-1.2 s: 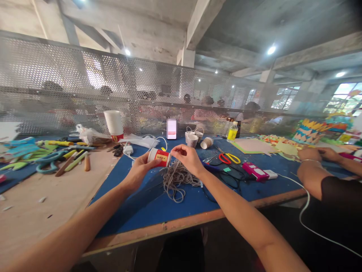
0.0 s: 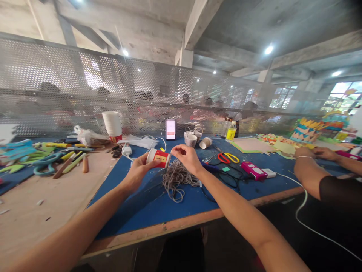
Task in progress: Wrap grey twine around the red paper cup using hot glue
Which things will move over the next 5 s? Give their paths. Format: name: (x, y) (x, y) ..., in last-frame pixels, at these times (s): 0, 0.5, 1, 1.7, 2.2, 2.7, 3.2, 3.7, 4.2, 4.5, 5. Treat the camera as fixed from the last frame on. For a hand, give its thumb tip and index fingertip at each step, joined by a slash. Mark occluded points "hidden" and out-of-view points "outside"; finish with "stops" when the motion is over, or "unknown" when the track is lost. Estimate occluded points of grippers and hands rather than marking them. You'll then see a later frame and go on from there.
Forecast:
left hand: (161, 160)/(163, 156) (161, 161)/(162, 155) (161, 160)/(162, 155) (160, 160)/(162, 155) (160, 160)/(161, 156) (159, 160)/(160, 155) (158, 159)/(160, 155) (158, 158)/(160, 152) (157, 154)/(160, 155) stops
right hand: (171, 151)/(172, 152) (172, 152)/(172, 153) (171, 152)/(172, 153) (172, 152)/(172, 153) (172, 153)/(171, 154) (172, 154)/(171, 155) (171, 154)/(171, 155) (170, 153)/(170, 152) (170, 154)/(168, 155) (181, 147)/(178, 147) (203, 164)/(204, 164)

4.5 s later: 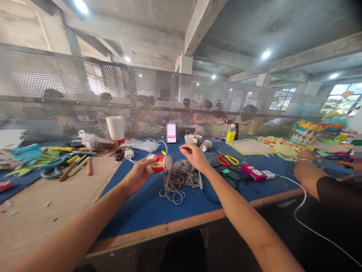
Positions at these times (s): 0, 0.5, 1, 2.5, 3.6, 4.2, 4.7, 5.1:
red and white paper cup: (159, 163) (159, 164) (158, 164) (163, 161) (163, 161) (155, 156) (151, 154) (151, 154)
blue hot glue gun: (206, 165) (206, 165) (203, 164) (184, 150) (186, 151) (185, 151) (177, 159) (177, 159)
left hand: (159, 157)/(162, 159) (158, 157)/(161, 159) (158, 157)/(160, 159) (163, 161)/(165, 161) (164, 162)/(166, 161) (156, 155)/(157, 154) (154, 153)/(155, 151) (154, 153)/(155, 150)
right hand: (182, 150)/(179, 150) (204, 166)/(204, 166) (207, 166)/(205, 160) (176, 156)/(175, 154) (177, 158)/(174, 156) (177, 159)/(174, 158) (173, 165)/(177, 166) (173, 165)/(178, 166)

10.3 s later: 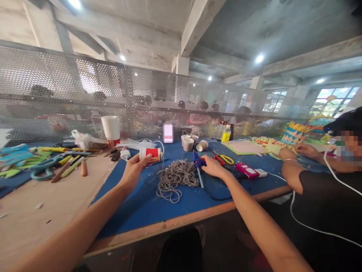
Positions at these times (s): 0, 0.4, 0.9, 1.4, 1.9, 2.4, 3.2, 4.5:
red and white paper cup: (150, 155) (151, 155) (154, 155) (154, 156) (155, 157) stops
left hand: (153, 155)/(154, 154) (153, 154)/(154, 154) (155, 156)/(157, 153) (155, 156)/(157, 154) (157, 158)/(160, 155) stops
right hand: (204, 167)/(201, 159) (204, 170)/(200, 164) (170, 160)/(171, 155) (165, 158)/(166, 158) (167, 155)/(167, 156) stops

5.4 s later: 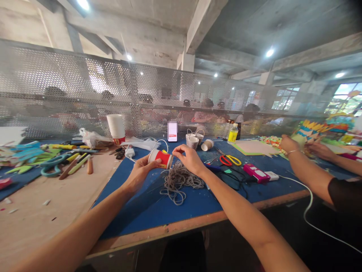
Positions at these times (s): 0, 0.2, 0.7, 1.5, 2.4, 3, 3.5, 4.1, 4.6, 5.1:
left hand: (162, 160)/(165, 156) (162, 160)/(165, 158) (162, 161)/(164, 159) (163, 161)/(165, 159) (160, 158)/(163, 152) (160, 158)/(163, 156) (160, 156)/(161, 155) stops
right hand: (173, 152)/(173, 154) (173, 152)/(173, 154) (174, 153)/(173, 155) (173, 155)/(173, 157) (171, 154)/(172, 159) (169, 160)/(169, 160) (169, 160)/(169, 157) (168, 159)/(169, 160) (181, 150)/(181, 154) (209, 166)/(206, 163)

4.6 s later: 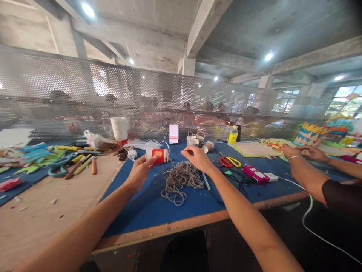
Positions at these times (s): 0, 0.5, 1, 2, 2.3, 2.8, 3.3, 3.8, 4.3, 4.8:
blue hot glue gun: (208, 166) (208, 166) (208, 165) (180, 153) (180, 157) (180, 161) stops
right hand: (182, 152)/(182, 155) (209, 167)/(206, 164) (211, 166)/(208, 159) (176, 160)/(177, 160) (176, 167)/(181, 168) (176, 168)/(183, 170) stops

